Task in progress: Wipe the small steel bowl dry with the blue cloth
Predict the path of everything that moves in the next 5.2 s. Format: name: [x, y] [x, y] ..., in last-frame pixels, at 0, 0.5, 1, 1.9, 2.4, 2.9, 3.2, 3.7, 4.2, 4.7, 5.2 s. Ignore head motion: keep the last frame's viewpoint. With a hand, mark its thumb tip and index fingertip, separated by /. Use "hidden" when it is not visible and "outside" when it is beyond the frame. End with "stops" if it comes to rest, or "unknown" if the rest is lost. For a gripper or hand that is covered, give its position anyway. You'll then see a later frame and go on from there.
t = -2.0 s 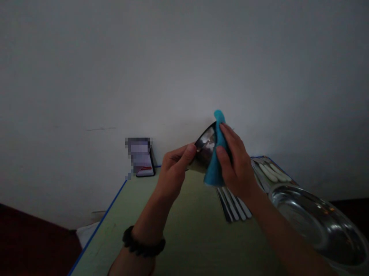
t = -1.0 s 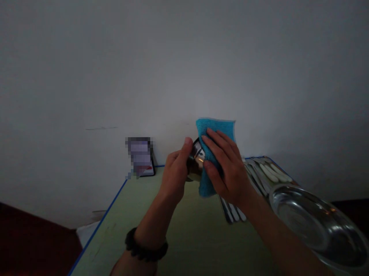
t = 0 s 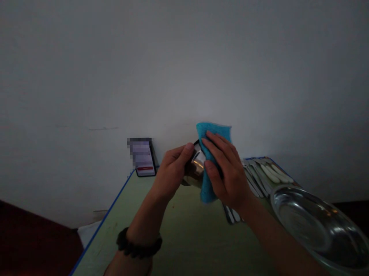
small steel bowl: [197, 164] [198, 157] [195, 164] [204, 160] [198, 155] [197, 155] [209, 152] [199, 161] [204, 160] [200, 154] [200, 157]
blue cloth: [212, 153] [215, 146] [213, 149] [219, 151] [215, 148] [219, 144] [223, 145] [215, 149] stops
left hand: [194, 145]/[197, 160] [189, 138]/[196, 158] [192, 146]/[201, 148] [196, 148]/[201, 160] [184, 139]/[191, 155] [181, 140]/[192, 156] [198, 152]/[207, 161] [200, 160]/[205, 139] [202, 167]/[209, 146] [193, 173]/[198, 159] [192, 143]/[198, 156]
right hand: [208, 164]/[203, 140] [212, 162]/[207, 136] [207, 164]/[200, 143] [219, 155]/[213, 133] [216, 158]/[211, 133] [215, 163]/[206, 137] [229, 150]/[221, 127] [215, 164]/[208, 137] [217, 158]/[212, 133] [217, 157]/[212, 133] [215, 158]/[210, 136]

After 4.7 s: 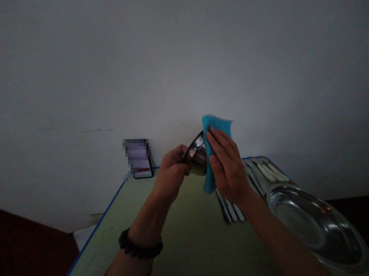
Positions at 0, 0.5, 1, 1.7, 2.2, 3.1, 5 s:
small steel bowl: [198, 154] [197, 157] [196, 159] [196, 159] [201, 155] [207, 152] hidden
blue cloth: [213, 147] [212, 150] [214, 149] [214, 150] [218, 151] [221, 155] [213, 156]
left hand: [190, 173]/[195, 160] [189, 144]/[195, 157] [190, 144]/[197, 153] [189, 143]/[195, 161] [192, 146]/[198, 151] [197, 151]/[207, 159] unknown
right hand: [214, 158]/[209, 134] [212, 159]/[207, 136] [209, 161]/[202, 140] [207, 163]/[203, 140] [214, 159]/[213, 135] [226, 150]/[223, 128] [216, 157]/[217, 129]

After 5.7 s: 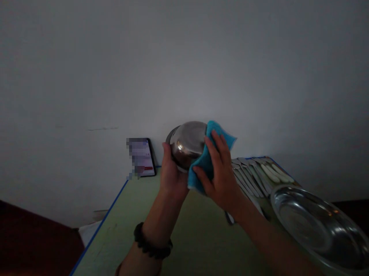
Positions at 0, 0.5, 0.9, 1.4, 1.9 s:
small steel bowl: [188, 145] [193, 143] [192, 148] [205, 146] [190, 158]
left hand: [168, 140]/[190, 134] [171, 138]/[191, 132] [174, 140]/[193, 134] [203, 147]/[208, 164] [176, 147]/[185, 149]
right hand: [200, 166]/[210, 136] [197, 174]/[230, 129] [202, 170]/[226, 129] [199, 164]/[211, 133] [214, 152]/[217, 133]

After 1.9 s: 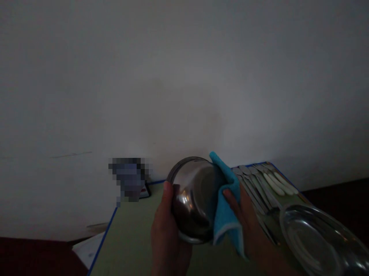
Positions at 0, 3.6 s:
blue cloth: [227, 205] [257, 239]
right hand: [226, 196]/[228, 167] [262, 204]/[246, 168]

